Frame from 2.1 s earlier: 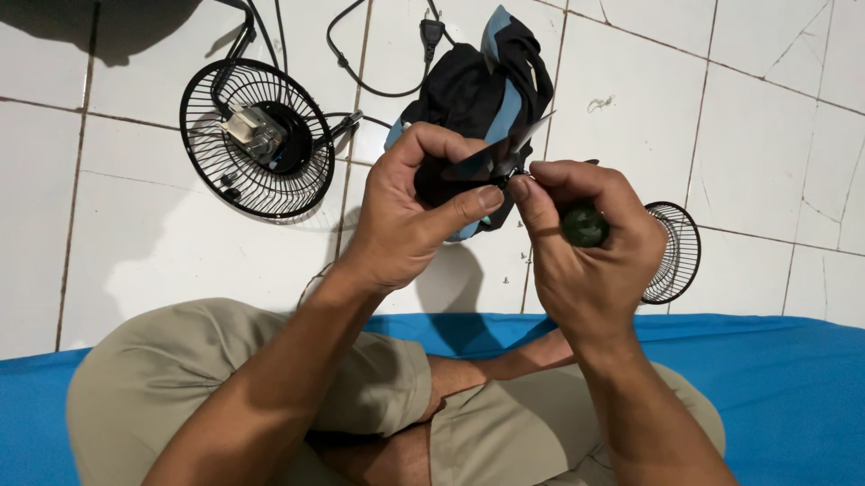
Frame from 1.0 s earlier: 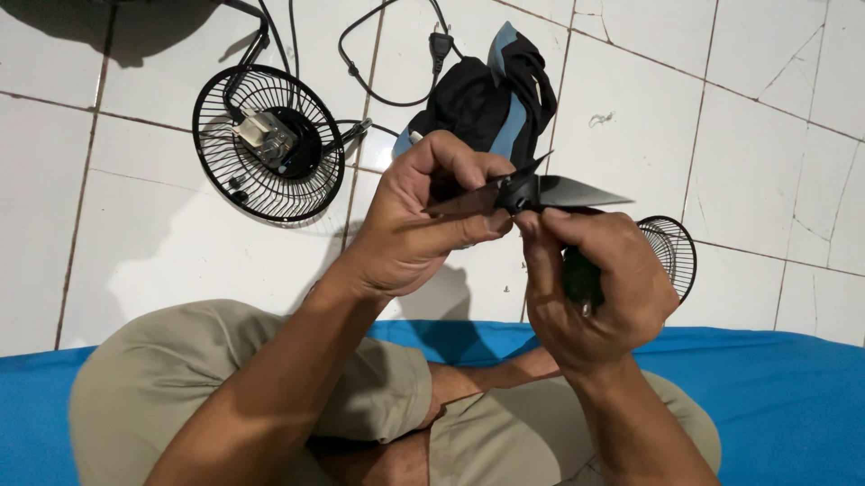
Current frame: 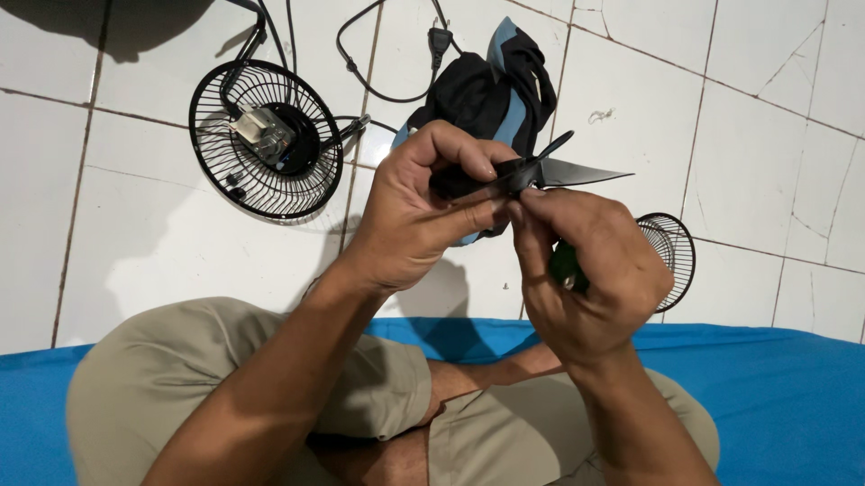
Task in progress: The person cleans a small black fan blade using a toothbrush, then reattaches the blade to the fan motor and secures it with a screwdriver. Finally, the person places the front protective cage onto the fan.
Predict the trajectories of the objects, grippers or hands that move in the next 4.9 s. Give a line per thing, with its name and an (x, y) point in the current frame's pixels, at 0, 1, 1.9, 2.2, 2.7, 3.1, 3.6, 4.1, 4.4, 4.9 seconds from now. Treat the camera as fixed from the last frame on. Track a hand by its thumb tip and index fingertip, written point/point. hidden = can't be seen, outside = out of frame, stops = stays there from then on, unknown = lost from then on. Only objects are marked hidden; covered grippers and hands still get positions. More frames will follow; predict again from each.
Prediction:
black fan blade: (524, 174) (523, 169) (526, 177) (523, 179) (522, 178) (527, 172) (518, 173) (524, 141) (463, 175) (436, 175)
green and black screwdriver: (566, 265) (571, 257) (592, 254) (601, 252) (594, 253) (596, 247) (606, 276) (604, 246) (574, 254) (526, 266)
small metal screw: hidden hidden hidden hidden hidden hidden hidden (434, 169) (435, 176) (437, 187)
left hand: (498, 208)/(479, 173) (505, 205)/(485, 172) (503, 210)/(480, 180) (507, 211)/(487, 180) (506, 209)/(489, 180) (509, 204)/(494, 177) (495, 206)/(478, 150) (405, 114)/(454, 102) (391, 110)/(454, 97) (403, 117)/(463, 94)
right hand: (515, 204)/(535, 196) (519, 198)/(537, 189) (539, 197)/(568, 198) (540, 200)/(572, 207) (536, 199)/(547, 200) (529, 198)/(549, 195) (556, 205)/(598, 205) (553, 190)/(576, 185) (483, 228)/(496, 220) (480, 240)/(469, 226)

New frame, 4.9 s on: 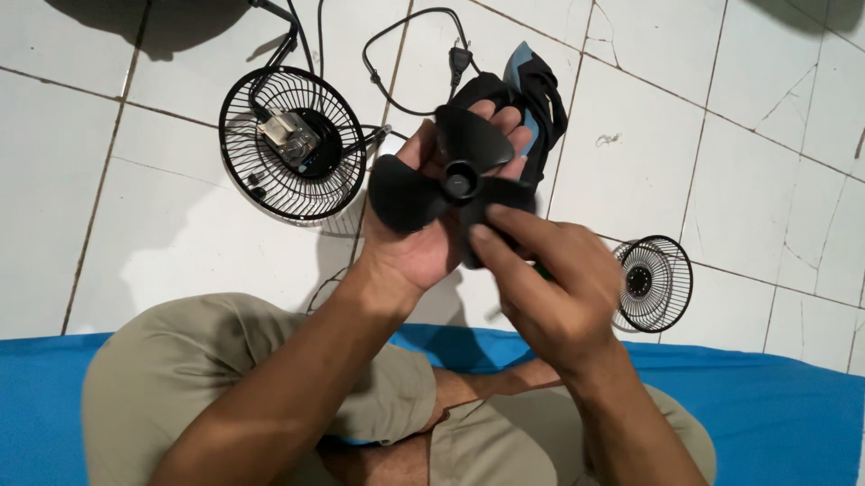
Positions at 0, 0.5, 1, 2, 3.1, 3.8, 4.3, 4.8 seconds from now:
black fan blade: (459, 181) (554, 144) (529, 139) (511, 130) (521, 129) (519, 129) (527, 137) (534, 149)
green and black screwdriver: (543, 273) (623, 258) (567, 279) (555, 234) (553, 209) (563, 198) (549, 208) (538, 225)
small metal screw: (456, 193) (457, 203) hidden hidden (506, 156) (505, 156) hidden hidden
left hand: (426, 125)/(486, 105) (443, 130)/(493, 113) (475, 151)/(492, 138) (475, 157)/(455, 118) (496, 153)/(513, 158) (496, 156)/(506, 157) (502, 166)/(508, 162) (510, 183)/(515, 177)
right hand: (498, 245)/(490, 231) (582, 193)/(602, 186) (524, 218)/(566, 220) (513, 190)/(524, 174) (540, 226)/(547, 176) (554, 215)/(543, 188) (548, 226)/(550, 178) (537, 239)/(525, 171)

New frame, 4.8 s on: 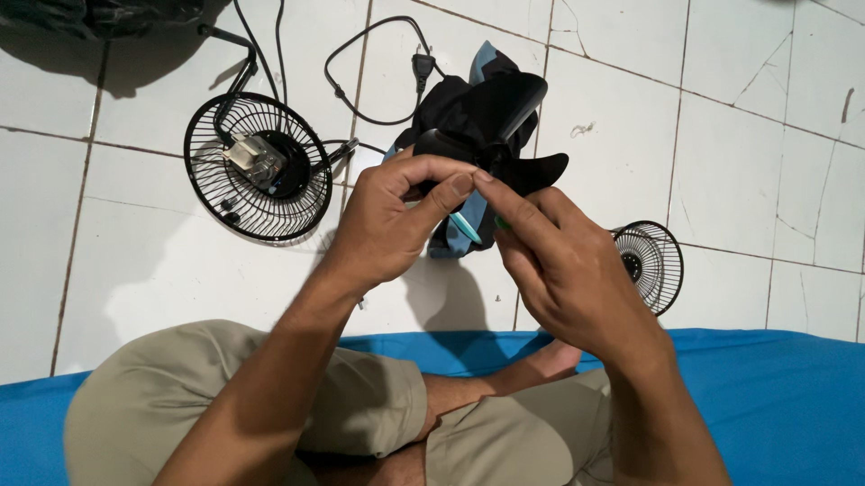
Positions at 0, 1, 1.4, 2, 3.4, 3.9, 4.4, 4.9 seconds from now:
black fan blade: (492, 149) (458, 170) (460, 176) (465, 172) (458, 161) (453, 158) (462, 163) (477, 195)
green and black screwdriver: (503, 223) (526, 221) hidden hidden (525, 215) (520, 208) (564, 201) (567, 196)
left hand: (470, 184)/(479, 178) (448, 176)/(415, 99) (448, 176)/(432, 128) (455, 175)/(439, 133) (447, 167)/(428, 124) (444, 166)/(422, 120) (456, 176)/(436, 126) (474, 208)/(463, 161)
right hand: (505, 237)/(482, 172) (528, 232)/(498, 180) (510, 237)/(482, 188) (509, 236)/(482, 180) (520, 237)/(541, 203) (527, 229)/(539, 198) (551, 225)/(567, 190) (557, 216)/(584, 203)

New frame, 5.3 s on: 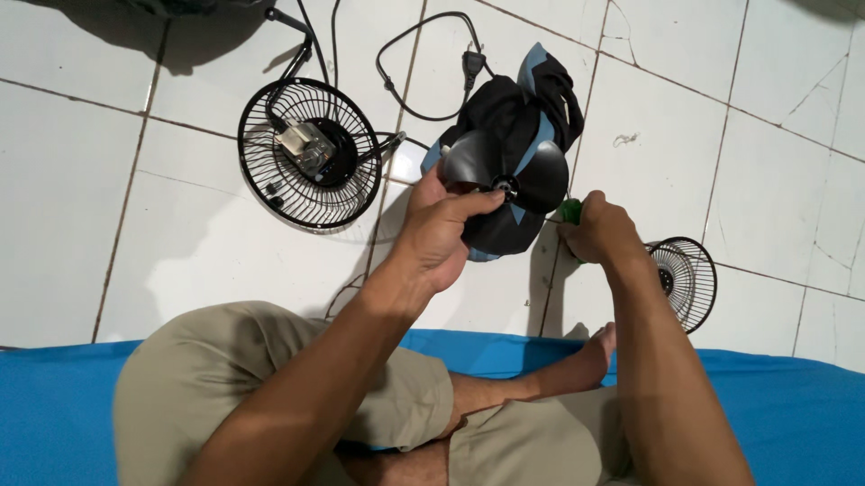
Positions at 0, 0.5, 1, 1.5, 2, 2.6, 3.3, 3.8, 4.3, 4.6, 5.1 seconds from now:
black fan blade: (504, 188) (516, 162) (538, 168) (570, 170) (572, 175) (512, 186) (501, 189) (497, 192) (491, 192) stops
green and black screwdriver: (572, 212) hidden hidden hidden hidden (619, 239) stops
left hand: (500, 197)/(489, 154) (494, 178)/(490, 132) (503, 182)/(510, 163) (484, 159)/(485, 182) (412, 117)/(404, 81) (318, 157)/(308, 134) (332, 142)/(327, 143) (333, 145)/(324, 138) (328, 151)/(319, 136) (329, 152)/(324, 137) (330, 145)/(326, 141)
right hand: (559, 226)/(592, 209) (539, 194)/(534, 173) (532, 194)/(531, 150) (573, 187)/(563, 142) (579, 185)/(564, 162) (517, 193)/(515, 191) (509, 197)/(504, 195) (504, 198)/(502, 201) (500, 201)/(497, 203) (495, 201)/(495, 204) (494, 197)/(488, 201)

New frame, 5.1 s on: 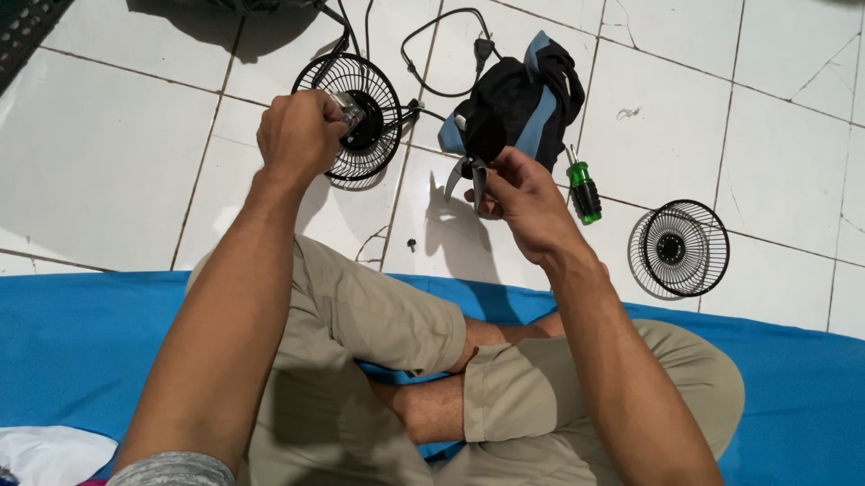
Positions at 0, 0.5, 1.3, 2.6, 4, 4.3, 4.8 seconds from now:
left hand: (342, 128)/(338, 125) (343, 127)/(334, 131) (318, 127)/(325, 107) (342, 127)/(337, 125) (328, 129)/(330, 119) (330, 129)/(331, 117) (325, 82)/(286, 53)

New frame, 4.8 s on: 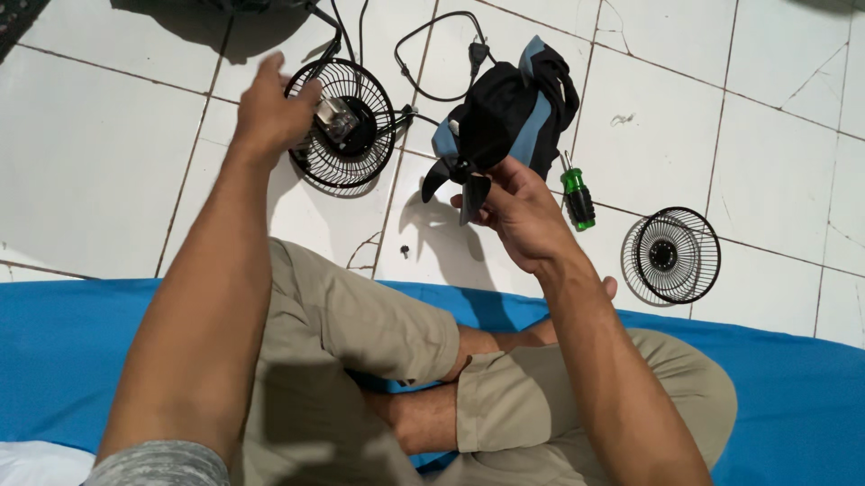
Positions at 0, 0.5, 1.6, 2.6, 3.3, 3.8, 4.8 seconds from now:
black fan blade: (466, 169) (472, 164) (512, 160) (528, 216) (521, 209) (531, 210) (530, 230)
rear fan cage with motor: (341, 124) (356, 146) (425, 135) (464, 168) (457, 169) stops
left hand: (318, 84)/(278, 55) (329, 111)/(327, 124) (398, 152)/(390, 118) (465, 226)/(404, 155) (445, 220)/(394, 160) (446, 233)/(393, 161) (436, 242)/(383, 165)
right hand: (473, 178)/(465, 167) (478, 175)/(471, 159) (525, 184)/(524, 155) (530, 222)/(517, 214) (511, 218)/(517, 187) (493, 234)/(523, 201) (493, 252)/(525, 219)

